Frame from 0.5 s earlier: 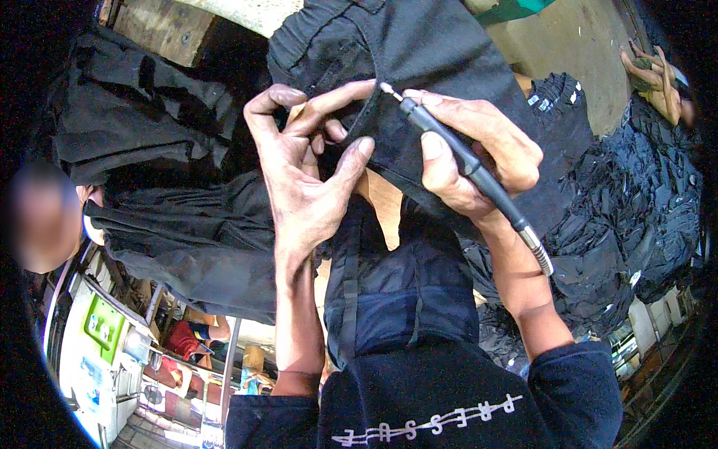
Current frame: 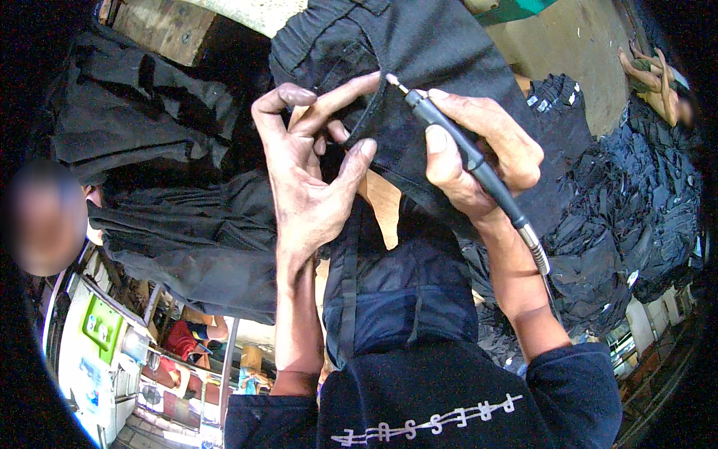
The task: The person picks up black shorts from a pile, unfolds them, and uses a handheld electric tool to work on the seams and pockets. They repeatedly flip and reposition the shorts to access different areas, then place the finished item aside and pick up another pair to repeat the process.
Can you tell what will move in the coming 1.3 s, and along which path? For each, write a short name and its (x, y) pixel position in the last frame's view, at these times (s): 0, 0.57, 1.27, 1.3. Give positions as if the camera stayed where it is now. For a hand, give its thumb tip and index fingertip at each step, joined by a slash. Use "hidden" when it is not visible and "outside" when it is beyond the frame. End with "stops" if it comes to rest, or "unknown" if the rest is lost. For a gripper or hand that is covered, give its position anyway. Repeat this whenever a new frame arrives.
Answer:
black shorts: (421, 79) (423, 70) (421, 90) (405, 85)
handheld electric rotary tool: (468, 156) (470, 149) (507, 209) (496, 195)
left hand: (375, 147)/(327, 92) (376, 153)/(363, 85) outside outside
right hand: (437, 121)/(438, 93) (432, 115)/(437, 84) (468, 178)/(494, 160) (462, 169)/(488, 147)

